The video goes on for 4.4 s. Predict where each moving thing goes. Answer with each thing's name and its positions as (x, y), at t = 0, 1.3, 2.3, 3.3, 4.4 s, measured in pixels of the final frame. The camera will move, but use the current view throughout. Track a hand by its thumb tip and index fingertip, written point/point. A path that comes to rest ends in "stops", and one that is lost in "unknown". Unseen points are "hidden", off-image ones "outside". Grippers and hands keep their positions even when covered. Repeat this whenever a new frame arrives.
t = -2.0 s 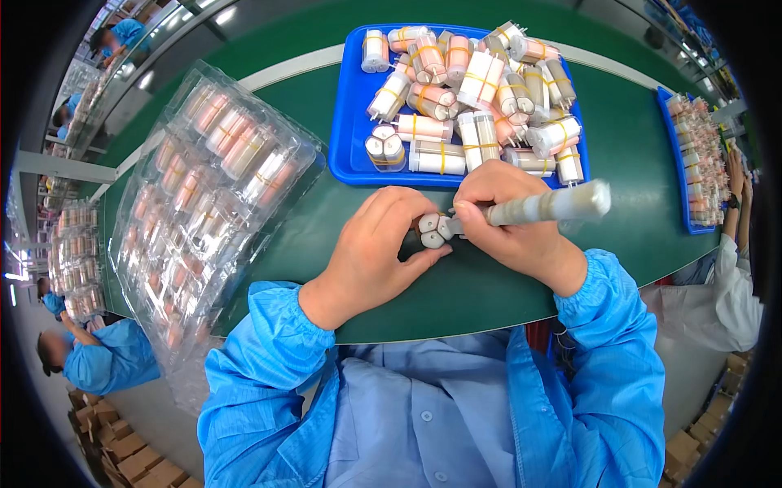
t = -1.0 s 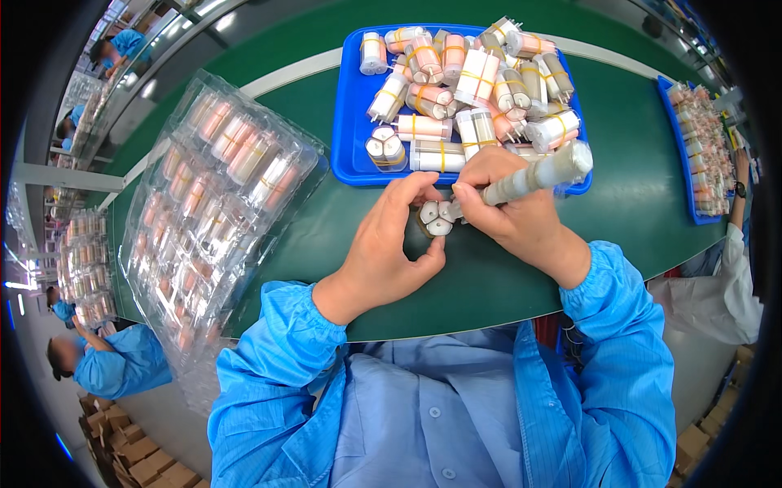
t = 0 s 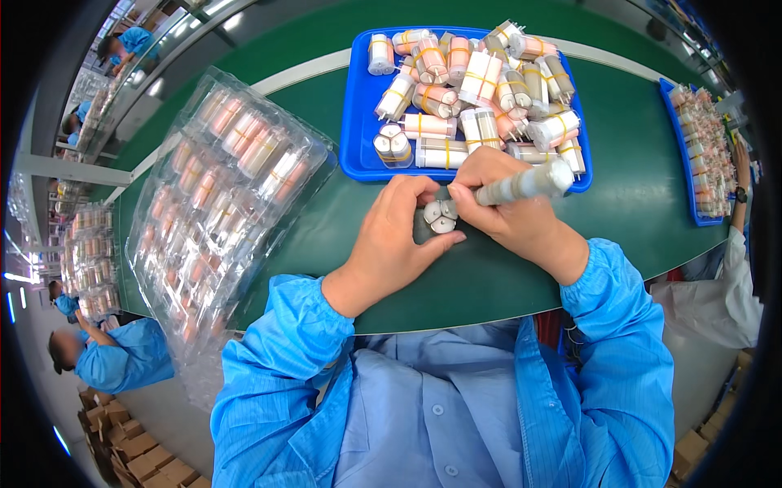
grey tape-wrapped hand tool: (516, 188) (509, 177) (541, 191) (519, 175) (548, 141)
banded pink, white and grey candle bundle: (440, 216) (258, 148) (257, 171) stops
banded pink, white and grey candle bundle: (392, 145) (392, 145) (441, 220) (444, 217) (432, 208)
left hand: (446, 233)/(438, 173) (267, 160)/(250, 134) (456, 239)/(438, 202) (445, 233)/(443, 174) (437, 221)/(430, 179)
right hand: (452, 191)/(463, 189) (453, 186)/(467, 188) (463, 192)/(476, 193) (454, 191)/(466, 188) (479, 153)/(481, 161)

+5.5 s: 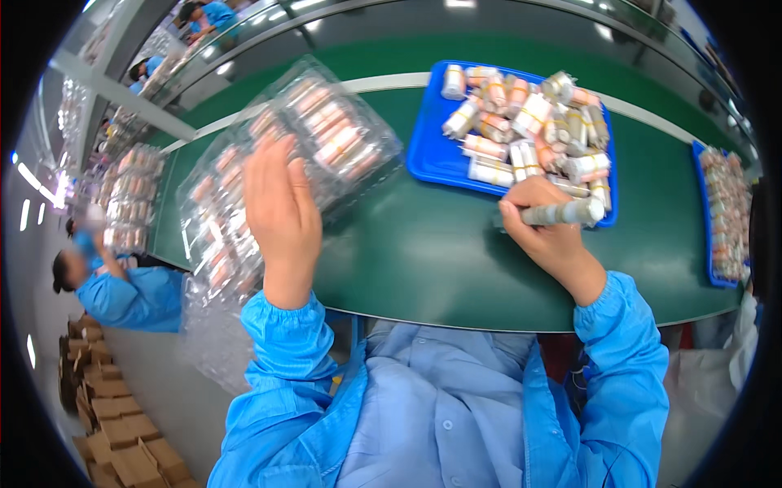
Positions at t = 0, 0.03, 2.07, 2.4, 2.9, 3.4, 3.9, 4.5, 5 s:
grey tape-wrapped hand tool: (550, 213) (554, 211) (561, 192) (546, 187) (560, 189) (549, 192) (579, 174) (578, 182) (570, 181)
banded white and grey candle bundle: (491, 173) (491, 173) (479, 223) (480, 226) (478, 226) (479, 225) (478, 227) (262, 223) (243, 234)
left hand: (309, 165)/(307, 144) (321, 159)/(321, 138) (479, 242)/(484, 188) (486, 249)/(489, 190) (479, 246)/(488, 188) (482, 249)/(481, 197) (469, 230)/(478, 194) (274, 242)/(257, 200) (394, 185)/(406, 158)
right hand: (504, 205)/(515, 210) (505, 202)/(516, 207) (503, 196)/(512, 195) (496, 201)/(506, 199) (502, 196)/(509, 197) (499, 197)/(506, 198) (524, 172)/(530, 180) (528, 175)/(530, 184) (517, 180)/(523, 185)

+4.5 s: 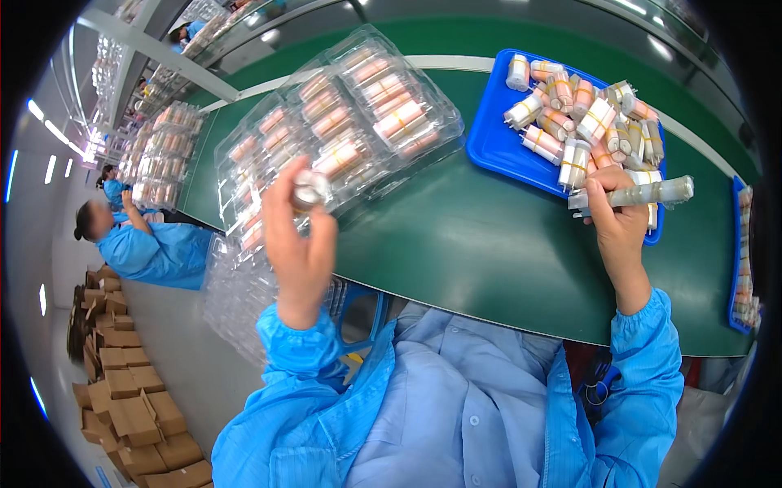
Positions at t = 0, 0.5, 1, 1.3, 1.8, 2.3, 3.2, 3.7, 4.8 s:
grey tape-wrapped hand tool: (633, 195) (625, 192) (635, 199) (618, 214) (604, 209) (598, 205) (630, 185) (618, 185) (653, 195)
banded white and grey candle bundle: (309, 190) (286, 201) stops
banded pink, white and grey candle bundle: (544, 144) (544, 144) (534, 164) (533, 219) (534, 218) (533, 224) (531, 224) (421, 234) (248, 238)
left hand: (319, 212)/(306, 165) (455, 167)/(472, 141) (530, 181)/(533, 146) (534, 240)/(543, 205) (536, 235)/(544, 191) (529, 239)/(535, 182) (528, 225)/(530, 192) (407, 239)/(416, 188) (472, 183)/(464, 163)
right hand: (586, 179)/(587, 189) (576, 182)/(580, 188) (582, 182)/(588, 190) (564, 197)/(574, 202) (555, 202)/(564, 204) (550, 205)/(558, 205) (578, 175)/(579, 183) (575, 179)/(575, 185) (604, 168)/(608, 175)

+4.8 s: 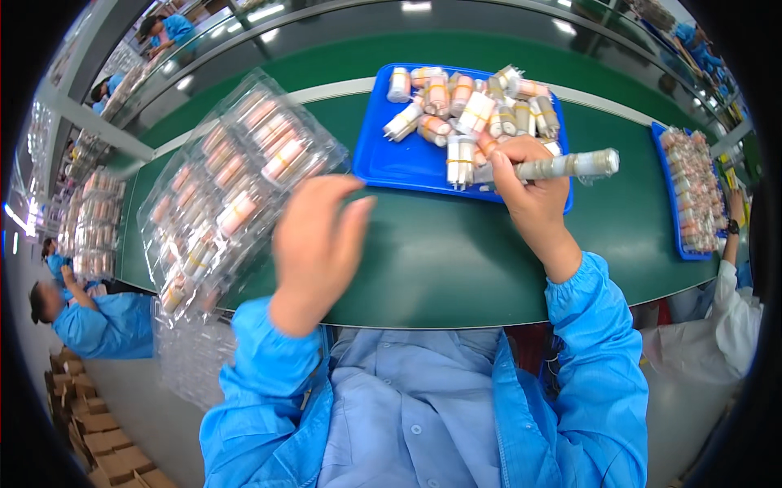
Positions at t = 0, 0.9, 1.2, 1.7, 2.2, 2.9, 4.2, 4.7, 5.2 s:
grey tape-wrapped hand tool: (550, 168) (513, 190) (508, 195) (521, 185) (499, 189) (505, 177) (503, 188) (532, 185) (526, 184)
banded white and grey candle bundle: (461, 160) (429, 217) (436, 222) (433, 220) (433, 222) (430, 217) (274, 136) stops
banded pink, white and grey candle bundle: (404, 121) (404, 121) (404, 121) (404, 121) (404, 121) (404, 121) (409, 117) (434, 191) (447, 220)
left hand: (357, 201)/(346, 185) (431, 237)/(435, 200) (432, 239)/(438, 202) (437, 237)/(433, 188) (440, 236)/(430, 185) (437, 236)/(427, 194) (399, 131)/(388, 115) (438, 195)/(433, 165) (455, 236)/(451, 197)
right hand: (492, 156)/(497, 162) (455, 196)/(463, 197) (449, 199)/(459, 199) (455, 190)/(468, 194) (448, 200)/(458, 199) (456, 184)/(462, 188) (455, 194)/(466, 194) (470, 178)/(480, 181) (468, 189)/(479, 193)

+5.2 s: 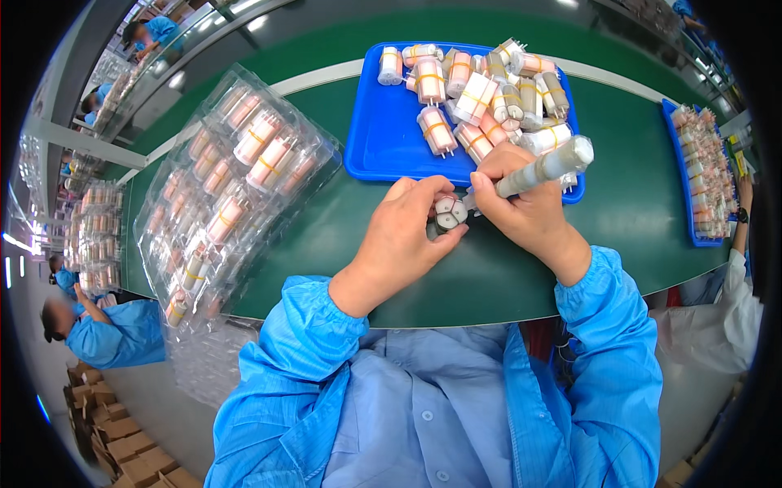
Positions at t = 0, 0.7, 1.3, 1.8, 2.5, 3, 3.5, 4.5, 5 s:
grey tape-wrapped hand tool: (535, 173) (525, 172) (536, 160) (515, 160) (525, 157) (522, 176) (519, 159) (504, 187) (514, 172)
banded pink, white and grey candle bundle: (450, 212) (449, 212) (446, 207) (445, 202) (212, 126) (227, 121) (240, 117) stops
banded pink and grey candle bundle: (436, 131) (436, 131) (436, 131) (436, 131) (436, 131) (436, 131) (429, 120) (435, 216) (443, 213)
left hand: (459, 229)/(453, 188) (452, 232)/(448, 183) (450, 227)/(446, 169) (452, 223)/(440, 175) (212, 135)/(200, 107) (277, 122)/(275, 94) (424, 140)/(411, 120) (440, 230)/(431, 179) (447, 235)/(435, 178)
right hand: (471, 179)/(483, 184) (466, 182)/(477, 185) (470, 173)/(479, 178) (466, 171)/(472, 172) (476, 161)/(484, 169) (471, 173)/(484, 173) (468, 162)/(483, 158) (447, 197)/(460, 195) (460, 183)/(470, 187)

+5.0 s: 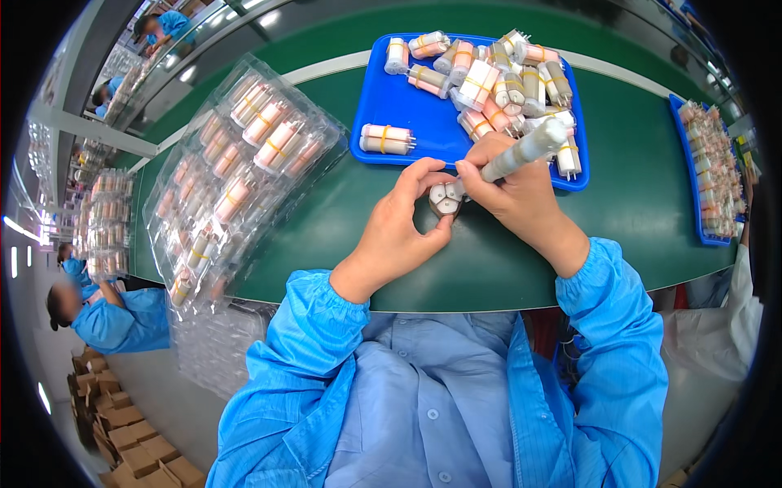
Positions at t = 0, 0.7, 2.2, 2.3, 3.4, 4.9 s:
grey tape-wrapped hand tool: (516, 156) (515, 155) (534, 155) (538, 153) (532, 158) (535, 145)
banded pink and grey candle bundle: (446, 198) (448, 199) (208, 156) stops
banded pink and grey candle bundle: (386, 139) (386, 139) hidden (400, 136) (442, 202) (301, 182)
left hand: (450, 220)/(438, 163) (450, 220)/(449, 152) (388, 153)/(417, 129) (397, 150)/(411, 118) (452, 221)/(445, 178) (310, 201)/(291, 152)
right hand: (462, 166)/(472, 171) (462, 166)/(472, 170) (473, 154)/(485, 160) (476, 152)/(486, 155) (463, 173)/(473, 178) (479, 147)/(484, 158)

